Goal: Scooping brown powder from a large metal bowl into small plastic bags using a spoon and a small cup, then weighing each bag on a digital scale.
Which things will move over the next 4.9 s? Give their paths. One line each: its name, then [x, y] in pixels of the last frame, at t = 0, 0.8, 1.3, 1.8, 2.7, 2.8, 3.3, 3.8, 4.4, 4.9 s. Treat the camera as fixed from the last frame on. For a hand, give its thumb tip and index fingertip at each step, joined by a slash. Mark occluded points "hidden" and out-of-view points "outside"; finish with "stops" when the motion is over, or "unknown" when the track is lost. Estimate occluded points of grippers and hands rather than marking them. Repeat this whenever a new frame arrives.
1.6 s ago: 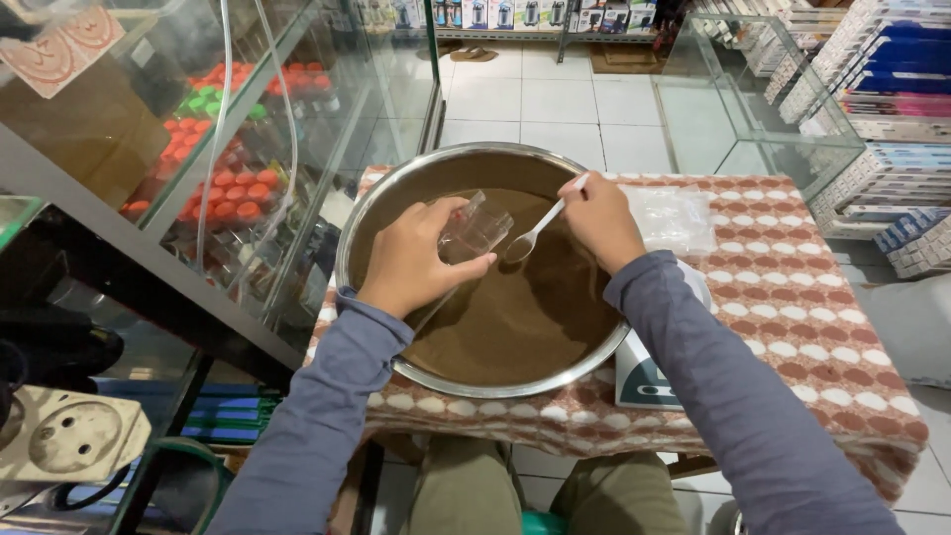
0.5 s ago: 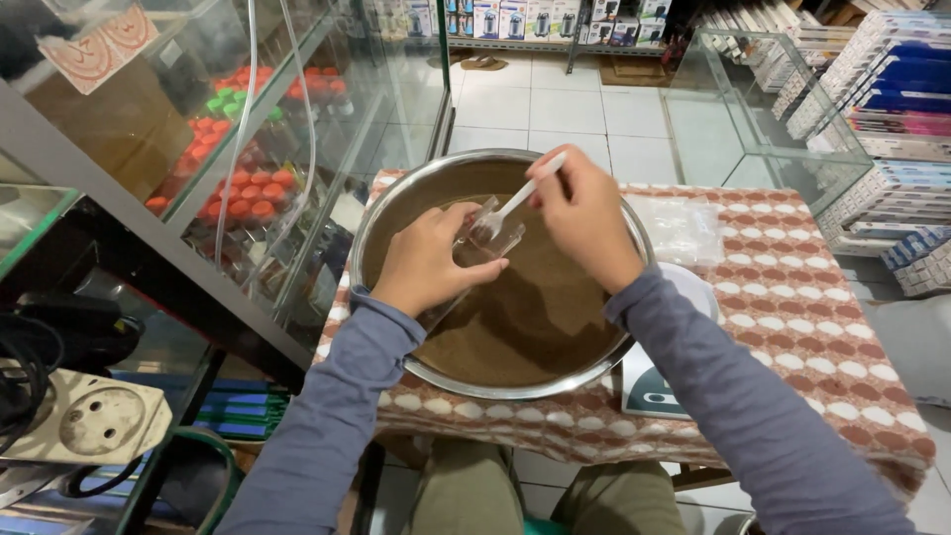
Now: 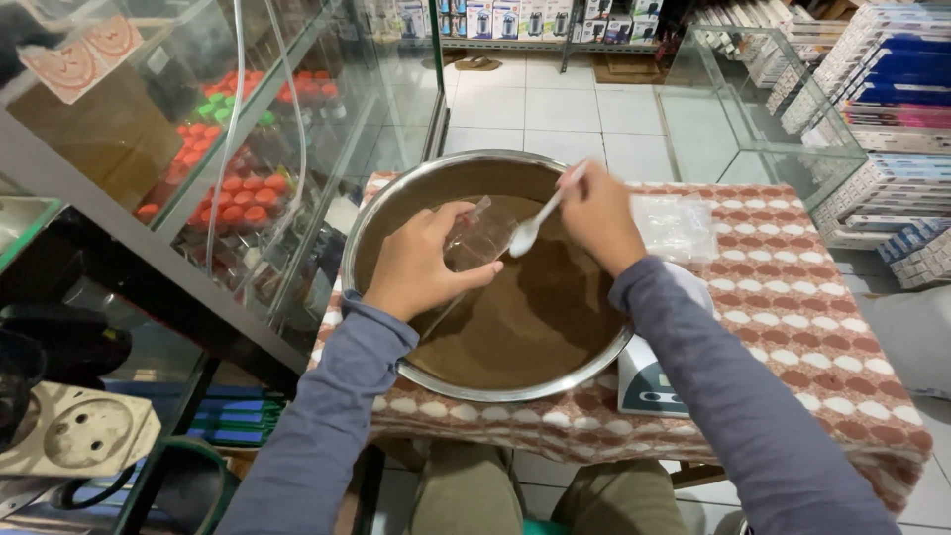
white plastic spoon: [545, 211] [554, 215] [550, 183] [498, 208] [515, 240] [516, 244] [525, 259] stops
small clear plastic zip bag: [468, 257] [470, 261] [473, 261] [461, 249] [467, 223] [481, 218] [497, 206] [499, 188] [497, 182] [502, 190]
left hand: [499, 269]/[474, 211] [501, 277]/[479, 219] [500, 275]/[477, 215] [499, 261]/[464, 197] [487, 207]/[429, 184] [484, 203]/[432, 174] [446, 214]/[460, 235] [439, 228]/[430, 231] [443, 218]/[429, 219] [426, 207]/[441, 212]
right hand: [569, 177]/[563, 184] [584, 191]/[581, 198] [586, 151]/[575, 157] [522, 180]/[513, 188] [482, 239]/[492, 225] [497, 216]/[504, 217] [532, 197]/[533, 201] stops

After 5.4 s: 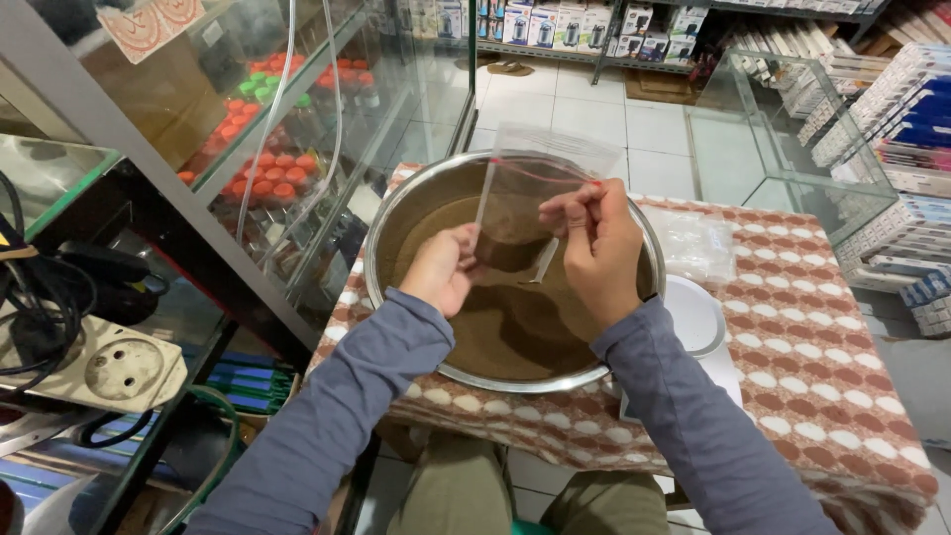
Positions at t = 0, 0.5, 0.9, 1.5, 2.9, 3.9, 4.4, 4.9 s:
white plastic spoon: [545, 260] [545, 260] [545, 260] [561, 228] [558, 208] [552, 239] [562, 236] [601, 195]
small clear plastic zip bag: [535, 205] [506, 212] [460, 222] [479, 238] [489, 255] [479, 235] [472, 234] [489, 253]
left hand: [480, 238]/[485, 220] [552, 235]/[460, 144] [498, 215]/[457, 152] [499, 261]/[487, 190] [508, 275]/[499, 210] [503, 252]/[488, 174] [504, 245]/[478, 169] [519, 269]/[500, 201]
right hand: [575, 198]/[577, 208] [523, 232]/[525, 231] [555, 201]/[573, 209] [581, 199]/[576, 205] [596, 177]/[586, 185] [566, 213]/[562, 220] [595, 210]/[584, 216] [651, 176]/[636, 178]

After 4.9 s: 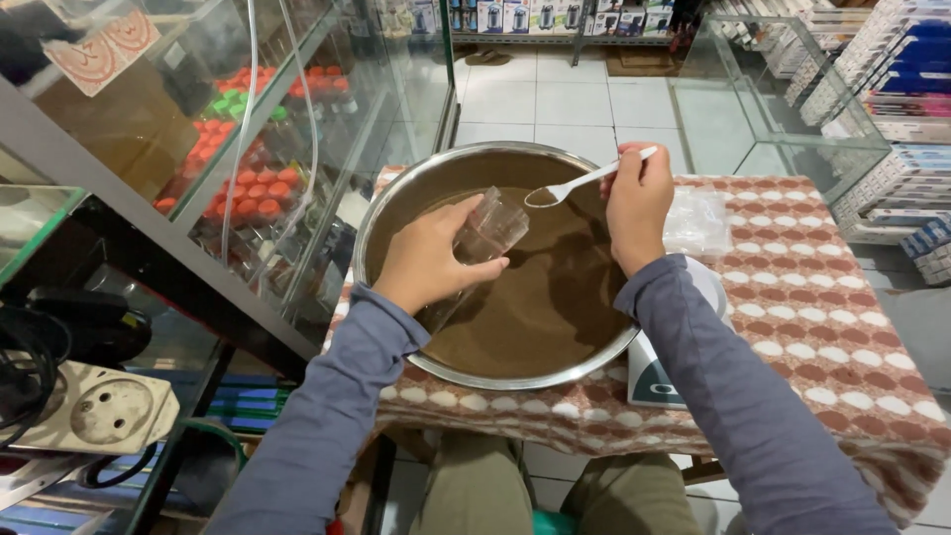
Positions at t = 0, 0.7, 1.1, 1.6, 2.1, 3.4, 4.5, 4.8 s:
white plastic spoon: [585, 178] [501, 219] [570, 188] [549, 232] [588, 176] [550, 237] [540, 194] [533, 204]
left hand: [508, 263]/[483, 195] [506, 259]/[481, 190] [496, 253]/[466, 177] [499, 249]/[465, 177] [506, 265]/[483, 194] [502, 252]/[468, 180] [507, 268]/[489, 201] [507, 268]/[486, 198]
right hand: [634, 155]/[620, 157] [519, 202]/[513, 198] [604, 159]/[600, 164] [569, 204]/[561, 210] [637, 151]/[620, 151] [574, 208]/[564, 214] [572, 167]/[557, 167] [562, 178]/[549, 184]

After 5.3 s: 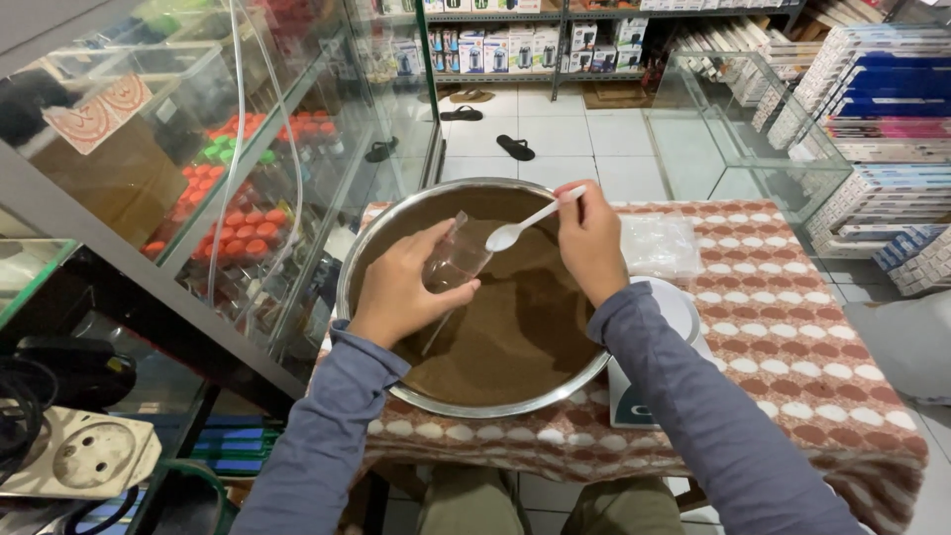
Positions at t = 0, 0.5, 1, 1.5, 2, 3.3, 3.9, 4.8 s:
white plastic spoon: [535, 218] [520, 244] [522, 246] [507, 270] [527, 246] [523, 219] [484, 244] [517, 239]
small clear plastic zip bag: [452, 272] [431, 255] [433, 257] [430, 253] [423, 258] [453, 277] [453, 275] [421, 250]
left hand: [477, 289]/[451, 225] [451, 263]/[416, 200] [460, 264]/[420, 200] [458, 264]/[416, 198] [452, 256]/[413, 197] [479, 296]/[456, 226] [477, 293]/[454, 224] [433, 252]/[398, 199]
right hand: [568, 192]/[560, 197] [541, 218]/[533, 221] [540, 220]/[534, 222] [517, 257]/[512, 256] [559, 218]/[549, 224] [561, 190]/[547, 186] [510, 223]/[502, 217] [539, 213]/[532, 214]

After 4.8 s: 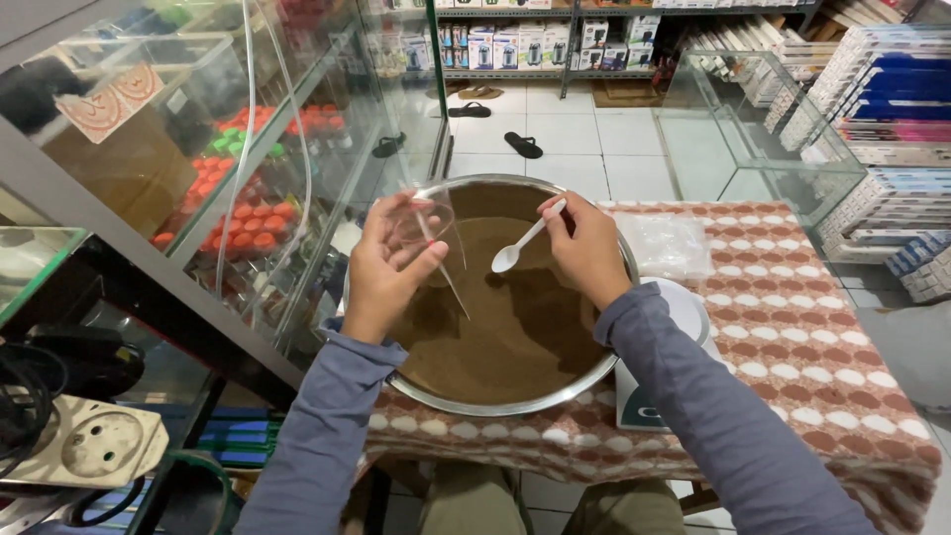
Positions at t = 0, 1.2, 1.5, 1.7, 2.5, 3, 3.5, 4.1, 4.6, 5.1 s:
white plastic spoon: [528, 236] [544, 248] [547, 240] [554, 221] [474, 213] [568, 150] [508, 265] [529, 245] [556, 208] [526, 260]
small clear plastic zip bag: [431, 245] [425, 252] [422, 255] [430, 261] [433, 273] [430, 257] [436, 258] [430, 258] [436, 264] [443, 262]
left hand: [443, 247]/[409, 194] [447, 250]/[410, 196] [452, 250]/[414, 197] [459, 261]/[423, 200] [478, 278]/[446, 209] [457, 258]/[421, 198] [465, 263]/[427, 199] [460, 256]/[423, 201] [472, 272]/[435, 205] [474, 274]/[435, 206]
right hand: [551, 211]/[543, 211] [576, 217]/[565, 222] [582, 212]/[569, 217] [591, 196]/[580, 199] [492, 184]/[477, 186] [625, 127]/[610, 128] [516, 246]/[512, 243] [560, 213]/[548, 219] [596, 182]/[582, 182] [546, 233]/[539, 231]

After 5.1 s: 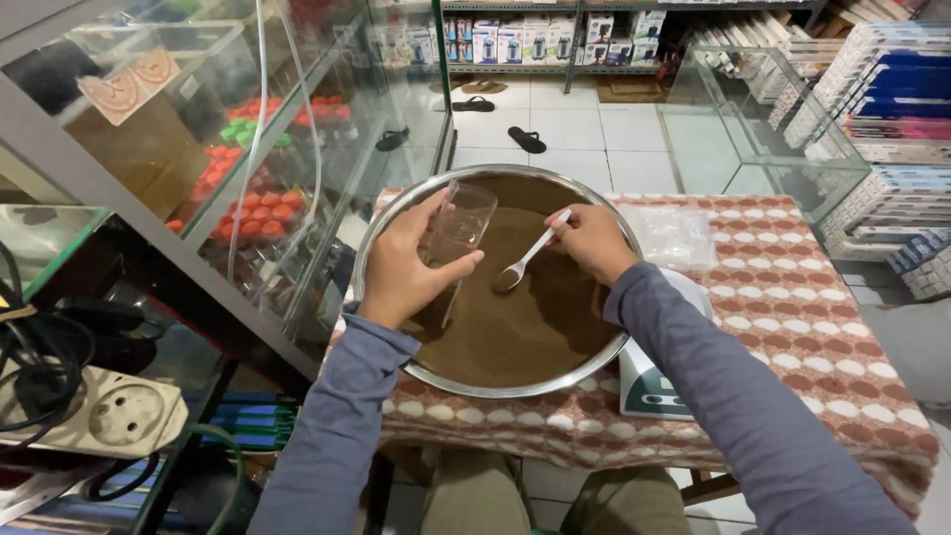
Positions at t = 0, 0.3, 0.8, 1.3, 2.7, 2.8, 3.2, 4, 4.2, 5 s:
white plastic spoon: [533, 250] [539, 246] [553, 217] [519, 178] [523, 247] [526, 243] [525, 243] [545, 217] [572, 172] [496, 188]
right hand: [554, 223]/[546, 221] [560, 219]/[554, 219] [586, 195]/[574, 197] [556, 147]/[539, 148] [545, 221]/[536, 225] [551, 216]/[542, 221] [551, 210]/[541, 213] [579, 193]/[567, 195] [612, 148]/[600, 146] [519, 158]/[508, 168]

